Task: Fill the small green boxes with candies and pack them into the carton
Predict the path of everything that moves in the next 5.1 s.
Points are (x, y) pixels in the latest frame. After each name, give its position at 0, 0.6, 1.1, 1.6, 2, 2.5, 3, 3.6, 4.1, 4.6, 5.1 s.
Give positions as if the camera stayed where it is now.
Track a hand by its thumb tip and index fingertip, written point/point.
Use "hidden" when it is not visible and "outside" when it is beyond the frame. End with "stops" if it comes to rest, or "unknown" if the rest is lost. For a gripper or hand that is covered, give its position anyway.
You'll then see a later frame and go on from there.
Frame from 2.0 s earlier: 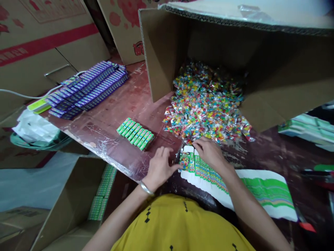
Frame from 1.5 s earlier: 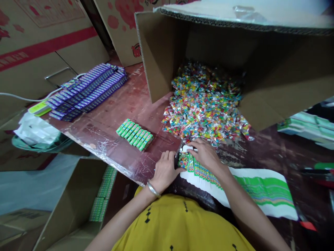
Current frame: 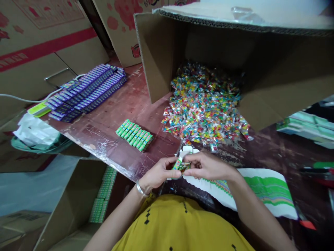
small green candy box: (180, 166) (176, 153) (178, 159) (177, 161) (176, 163) (177, 162) (171, 155) (163, 145) (173, 153) stops
clear-wrapped colorful candy: hidden hidden hidden hidden hidden hidden hidden (184, 140) (182, 135) (173, 142) (174, 142)
left hand: (183, 174)/(187, 162) (174, 154)/(170, 146) (176, 161)/(174, 149) (175, 160)/(176, 151) (174, 160)/(170, 152) (174, 161)/(174, 148) (164, 152)/(159, 149) (164, 153)/(163, 147) (174, 159)/(173, 156) (176, 157)/(174, 153) (175, 158)/(174, 152)
right hand: (186, 170)/(186, 169) (181, 154)/(181, 144) (181, 156)/(178, 147) (182, 151)/(180, 152) (177, 153)/(180, 153) (179, 150)/(181, 154) (197, 138)/(195, 136) (186, 141)/(186, 138) (187, 131)/(188, 131) (177, 141)/(175, 139) (178, 141)/(177, 137)

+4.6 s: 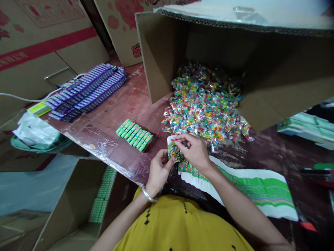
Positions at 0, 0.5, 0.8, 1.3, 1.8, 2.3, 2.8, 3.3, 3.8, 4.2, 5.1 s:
small green candy box: (173, 151) (174, 152) (174, 152) (175, 155) (175, 159) (176, 160) (173, 155) (150, 142) stops
left hand: (176, 158)/(175, 154) (175, 159)/(174, 153) (176, 160)/(174, 153) (176, 159)/(172, 147) (175, 160)/(168, 149) (175, 161)/(172, 146) (172, 156)/(168, 149) (152, 145)/(148, 142) (183, 169)/(178, 155) (181, 160)/(177, 164) (177, 200)/(182, 179)
right hand: (177, 141)/(175, 140) (179, 142)/(177, 138) (178, 145)/(175, 147) (178, 151)/(176, 147) (175, 150)/(178, 149) (177, 147)/(179, 151) (173, 167)/(172, 144) (180, 156)/(179, 140) (189, 148)/(187, 148) (193, 145)/(193, 148) (180, 191)/(177, 182)

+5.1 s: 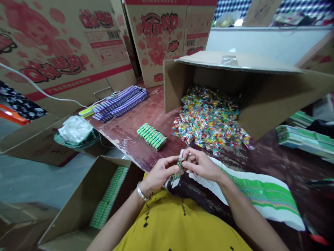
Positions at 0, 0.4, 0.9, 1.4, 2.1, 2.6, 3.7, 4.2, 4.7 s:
small green candy box: (178, 169) (170, 163) (179, 152) (177, 149) (176, 149) (178, 149) (172, 149) (173, 143) (177, 145)
clear-wrapped colorful candy: hidden hidden hidden hidden hidden (186, 135) (179, 137) hidden hidden
left hand: (181, 167)/(185, 159) (171, 162)/(174, 158) (179, 152)/(177, 143) (178, 149)/(173, 143) (178, 150)/(177, 141) (175, 147)/(172, 146) (173, 155)/(173, 154) (175, 149)/(171, 139) (179, 150)/(176, 141)
right hand: (183, 164)/(181, 161) (180, 159)/(181, 153) (184, 149)/(184, 142) (182, 143)/(183, 143) (178, 142)/(181, 146) (187, 135)/(188, 133) (181, 134)/(183, 135) (179, 140)/(178, 138) (182, 142)/(184, 140)

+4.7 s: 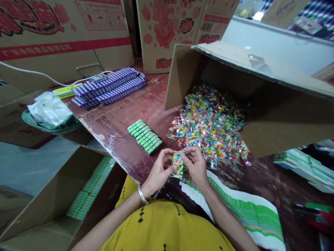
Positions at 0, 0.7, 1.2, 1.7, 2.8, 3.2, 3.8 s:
small green candy box: (178, 165) (177, 166) (172, 162) (159, 147) (156, 150) stops
small green candy box: (186, 178) (186, 178) (186, 178) (186, 178) (183, 170) (182, 175) (181, 164)
left hand: (178, 166)/(175, 153) (175, 167)/(177, 153) (171, 161)/(169, 160) (170, 160)/(165, 151) (184, 170)/(187, 165) (186, 176)/(190, 171) (181, 164)/(175, 150)
right hand: (183, 156)/(185, 153) (182, 156)/(182, 158) (171, 174)/(176, 150) (199, 159)/(196, 156) (196, 160)/(194, 151) (189, 172)/(191, 174) (187, 161)/(188, 152)

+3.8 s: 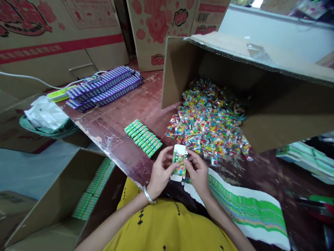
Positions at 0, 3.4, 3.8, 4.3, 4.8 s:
small green candy box: (179, 164) (172, 163) (181, 169) stops
left hand: (179, 163)/(173, 149) (175, 171)/(169, 152) (183, 171)/(180, 161) (180, 169)/(174, 158) (179, 172)/(179, 156)
right hand: (186, 160)/(186, 151) (179, 161)/(180, 155) (186, 162)/(184, 160) stops

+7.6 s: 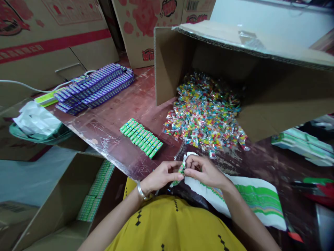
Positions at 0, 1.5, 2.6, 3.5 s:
small green candy box: (180, 172) (182, 168) (174, 156) (182, 157)
clear-wrapped colorful candy: hidden hidden (190, 138) (183, 145)
left hand: (184, 175)/(188, 167) (182, 168)/(177, 157) (173, 164)/(174, 155) (183, 165)/(180, 161)
right hand: (185, 170)/(187, 168) (183, 156)/(185, 157) (191, 140)/(191, 136) (188, 143)/(186, 147)

